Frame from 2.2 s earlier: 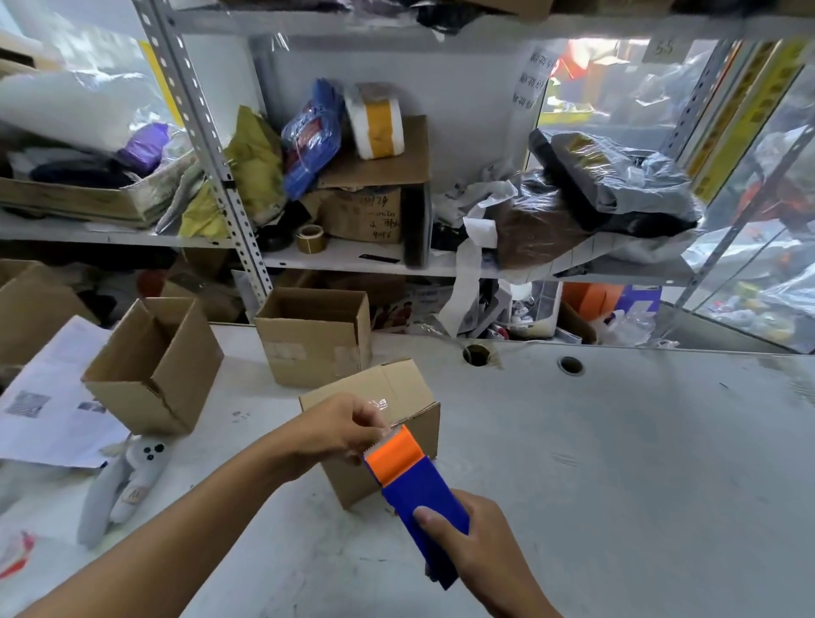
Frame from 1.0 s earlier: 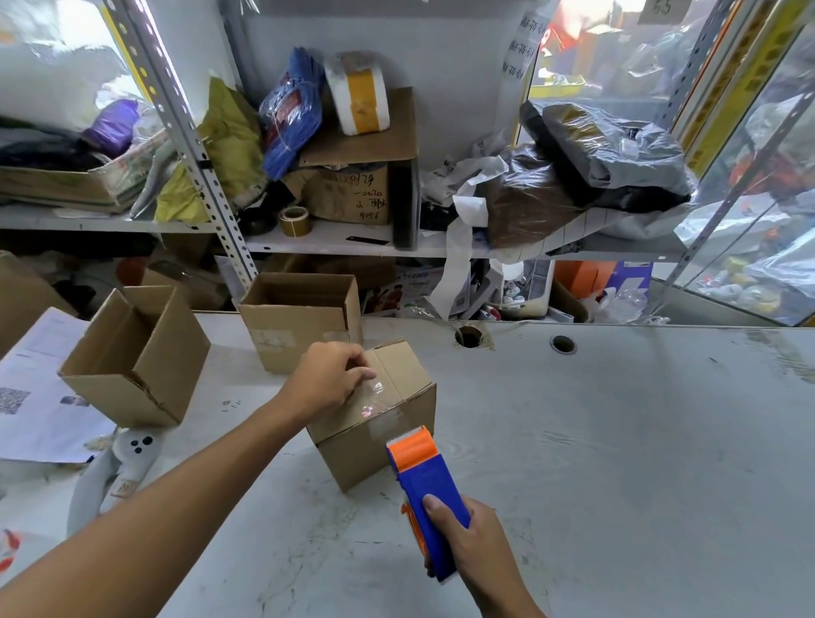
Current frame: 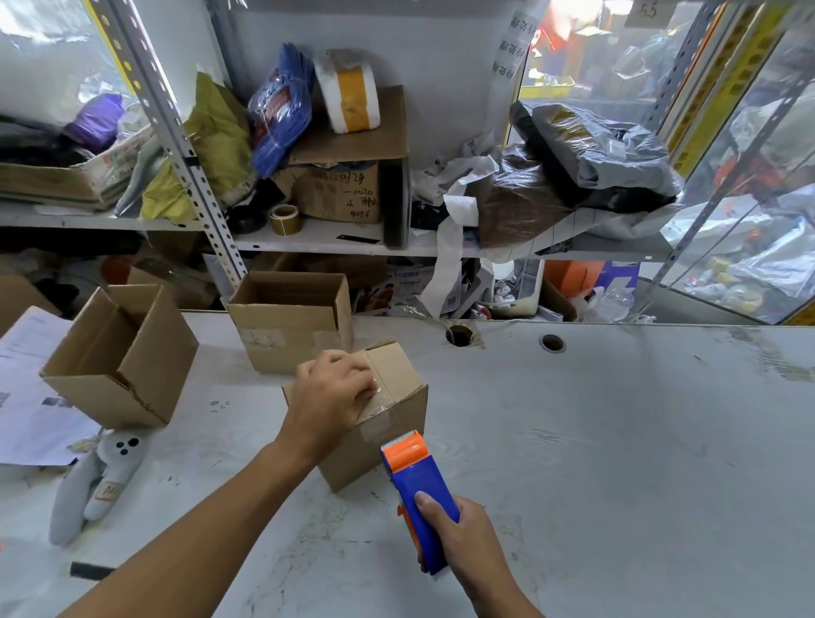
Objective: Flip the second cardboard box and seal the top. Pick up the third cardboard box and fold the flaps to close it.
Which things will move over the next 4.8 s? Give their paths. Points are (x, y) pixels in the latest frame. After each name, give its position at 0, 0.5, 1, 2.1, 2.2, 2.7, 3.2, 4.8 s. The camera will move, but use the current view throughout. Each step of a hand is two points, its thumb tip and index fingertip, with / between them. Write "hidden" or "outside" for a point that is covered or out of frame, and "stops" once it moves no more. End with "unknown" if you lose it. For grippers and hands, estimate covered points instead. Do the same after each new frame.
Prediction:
small cardboard box: (363, 415) (361, 416) (364, 416) (358, 380) (363, 386) (376, 392) (416, 346) (410, 326)
blue and orange tape gun: (420, 498) (422, 509) (407, 491) (459, 480) (468, 488) stops
left hand: (373, 392)/(373, 380) (384, 416)/(371, 394) (382, 428)/(372, 395) (346, 375)/(303, 316) (329, 378)/(311, 325) (338, 415)/(326, 367) (374, 359)/(362, 316) (81, 337)/(73, 337)
right hand: (418, 485)/(417, 509) (417, 490)/(412, 520) (397, 482)/(408, 494) (444, 435)/(459, 435) (410, 419)/(436, 382) (408, 436)/(422, 366) (461, 377)/(468, 338) (465, 439)/(458, 422)

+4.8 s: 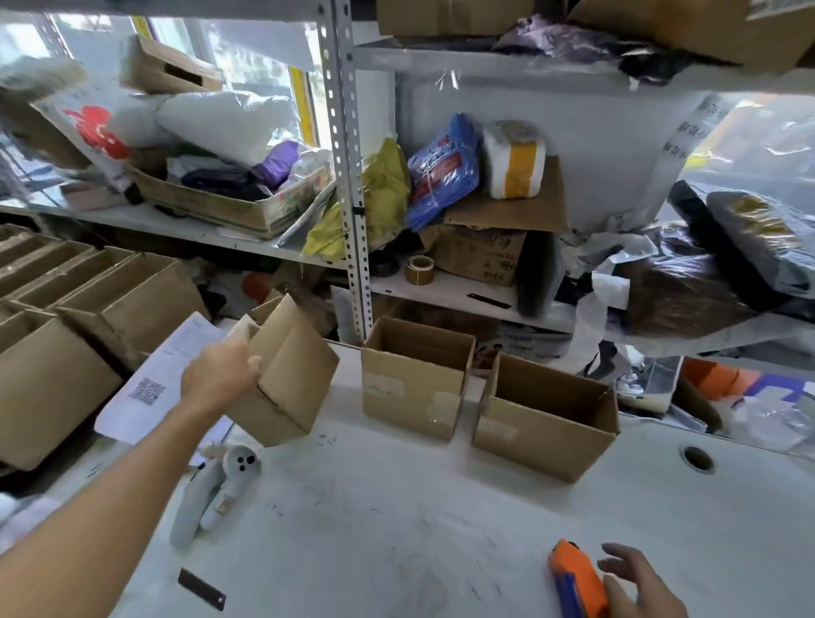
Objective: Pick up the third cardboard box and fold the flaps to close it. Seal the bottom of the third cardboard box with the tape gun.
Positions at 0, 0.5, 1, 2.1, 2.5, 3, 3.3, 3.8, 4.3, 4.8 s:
small cardboard box with torn flap: (274, 372) (359, 452) (528, 535) (513, 524) (495, 510) (515, 539) (520, 543) (505, 499) stops
blue and orange tape gun: (577, 582) (577, 582) (577, 582) (577, 582) (586, 610) (621, 581) (641, 565) (618, 550) (583, 564) (589, 580)
left hand: (249, 361)/(242, 360) (338, 372)/(336, 389) (496, 426)/(497, 447) (500, 575)/(518, 457) (504, 543)/(479, 445) (476, 468)/(533, 412) (482, 493)/(560, 462) (544, 473)/(511, 411) (545, 471)/(539, 478) (538, 448)/(532, 452)
right hand: (601, 565)/(596, 542) (513, 534)/(521, 468) (610, 561)/(605, 487) (537, 590)/(559, 476) outside/(609, 617) (610, 603)/(627, 614) (642, 586)/(639, 597) (631, 574)/(617, 591) (605, 596)/(585, 588) (609, 601)/outside

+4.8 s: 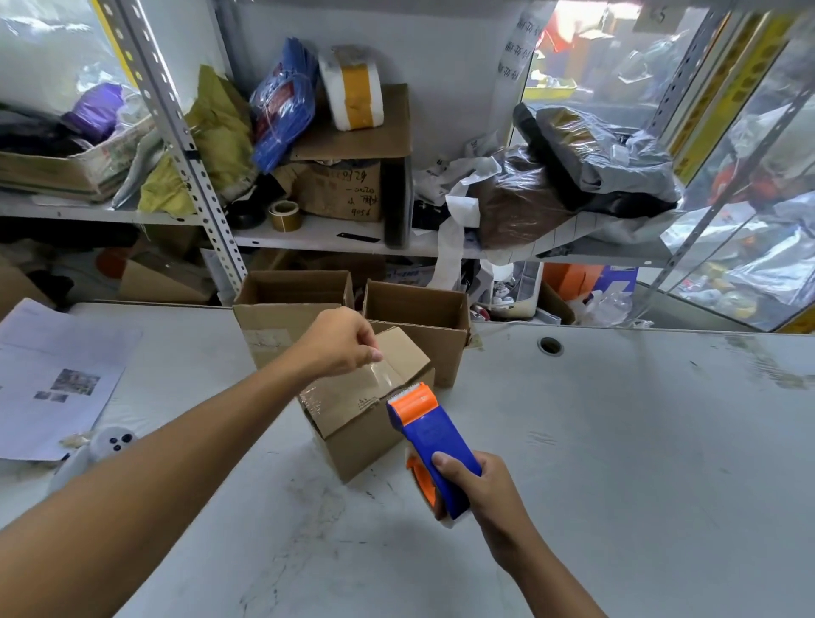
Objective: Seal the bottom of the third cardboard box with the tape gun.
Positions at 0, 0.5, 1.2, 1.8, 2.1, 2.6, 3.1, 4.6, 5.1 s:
blue and orange tape gun: (433, 449) (431, 458) (429, 477) (428, 457) (427, 471) (432, 481) (407, 503) (453, 472) (449, 466)
left hand: (387, 354)/(381, 358) (387, 372)/(382, 353) (394, 402)/(380, 388) (397, 408)/(381, 390) (395, 411)/(381, 387) (407, 416)/(380, 388) (393, 407)/(383, 381) (384, 364)/(385, 365) (389, 366)/(385, 358)
right hand: (433, 455)/(431, 474) (432, 462)/(427, 481) (425, 477)/(420, 490) (417, 444)/(436, 461) (424, 455)/(435, 479) (427, 467)/(437, 491) (397, 490)/(420, 492) (451, 471)/(447, 496) (450, 464)/(442, 479)

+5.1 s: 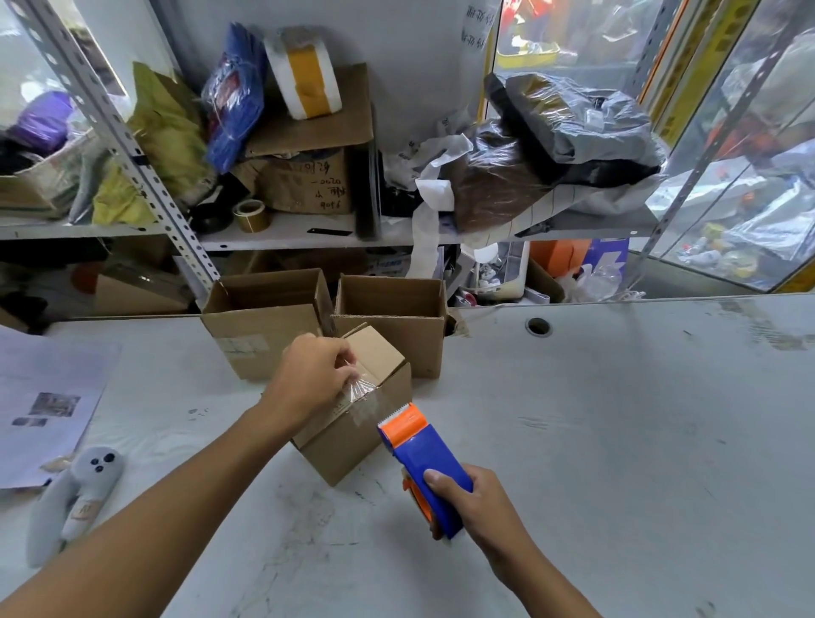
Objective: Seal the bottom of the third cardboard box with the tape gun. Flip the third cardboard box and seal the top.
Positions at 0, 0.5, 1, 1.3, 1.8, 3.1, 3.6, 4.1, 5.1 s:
small cardboard box with torn flap: (348, 405) (343, 404) (341, 405) (341, 407) (344, 408) (318, 433) (305, 465) (302, 470) (324, 435)
blue and orange tape gun: (424, 468) (415, 469) (405, 474) (392, 467) (412, 487) (341, 533) stops
left hand: (360, 366)/(356, 358) (368, 392)/(356, 382) (376, 405)/(355, 380) (380, 410)/(357, 381) (387, 411)/(367, 366) (276, 356)/(285, 348) (306, 436)/(300, 412) (292, 469)/(313, 419) (361, 436)/(299, 382)
right hand: (425, 465)/(419, 481) (415, 467)/(411, 485) (410, 470)/(412, 493) (390, 447)/(413, 459) (421, 472)/(444, 486) (343, 511)/(374, 390) (350, 541)/(360, 414) (344, 531)/(367, 398) (359, 495)/(344, 442)

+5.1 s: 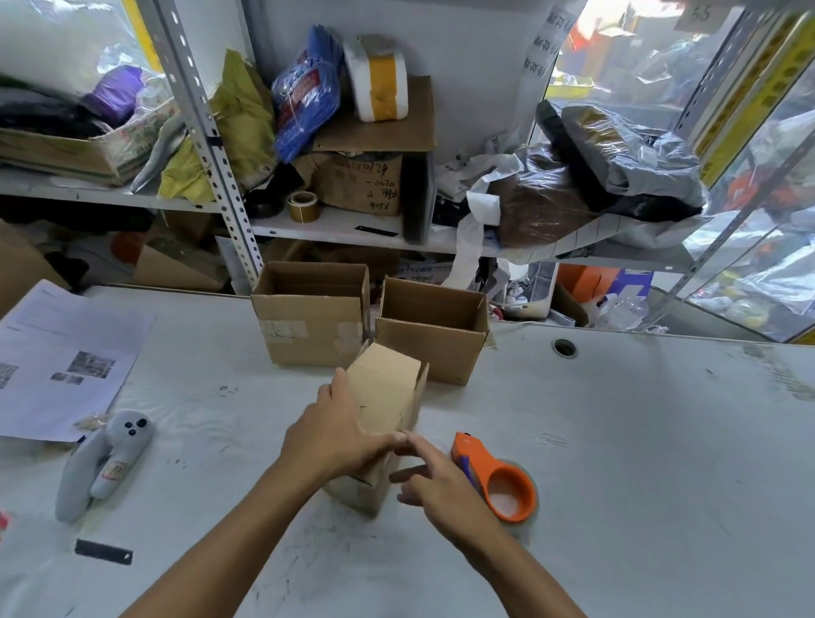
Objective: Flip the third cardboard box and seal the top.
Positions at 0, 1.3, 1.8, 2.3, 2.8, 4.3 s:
blue and orange tape gun: (494, 482) (451, 483) (433, 515) (406, 505) (391, 499) (397, 535)
left hand: (409, 430)/(348, 371) (411, 402)/(413, 403) (384, 379)/(389, 382) (375, 391)/(377, 347) (381, 420)/(372, 394) (376, 440)/(370, 403)
right hand: (406, 485)/(389, 433) (422, 480)/(427, 438) (407, 497)/(405, 479) (389, 489)/(395, 468) (382, 496)/(390, 470) (411, 496)/(412, 488)

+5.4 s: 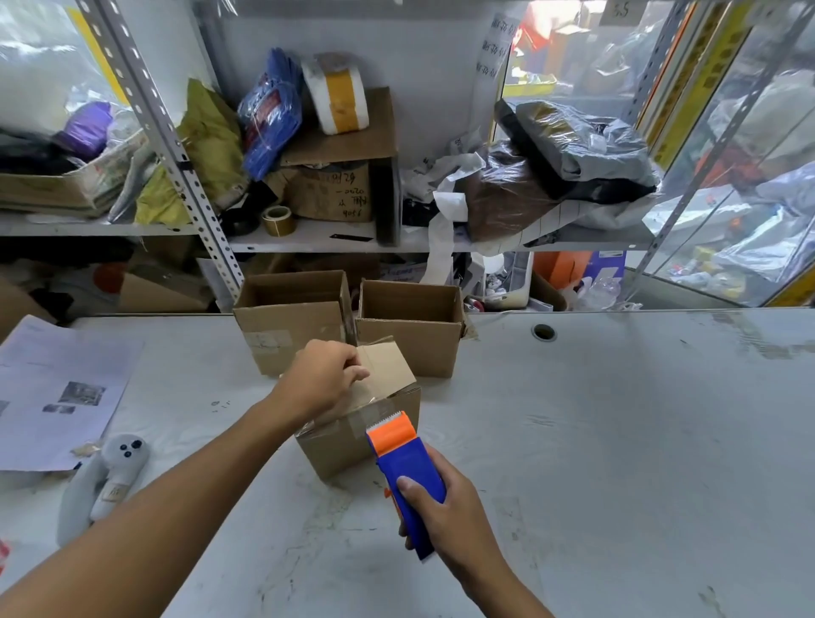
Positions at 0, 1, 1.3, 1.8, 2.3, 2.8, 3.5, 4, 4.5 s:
small cardboard box with torn flap: (358, 409) (355, 409) (356, 408) (355, 407) (355, 411) (351, 406) (364, 395) (397, 374) (382, 384)
blue and orange tape gun: (407, 480) (400, 477) (399, 477) (398, 496) (393, 479) (419, 449) (492, 462) (467, 482) (467, 482)
left hand: (368, 365)/(362, 372) (366, 369)/(357, 370) (367, 388)/(365, 365) (373, 412)/(367, 388) (380, 425)/(365, 398) (383, 419)/(373, 379) (372, 400)/(329, 333) (369, 368)/(338, 337) (347, 384)/(349, 353)
right hand: (400, 473)/(406, 442) (394, 468)/(398, 446) (392, 467)/(398, 446) (390, 488)/(401, 466) (376, 463)/(391, 472) (412, 465)/(438, 444) (479, 480)/(492, 431) (446, 352)/(459, 329) (449, 355)/(453, 350)

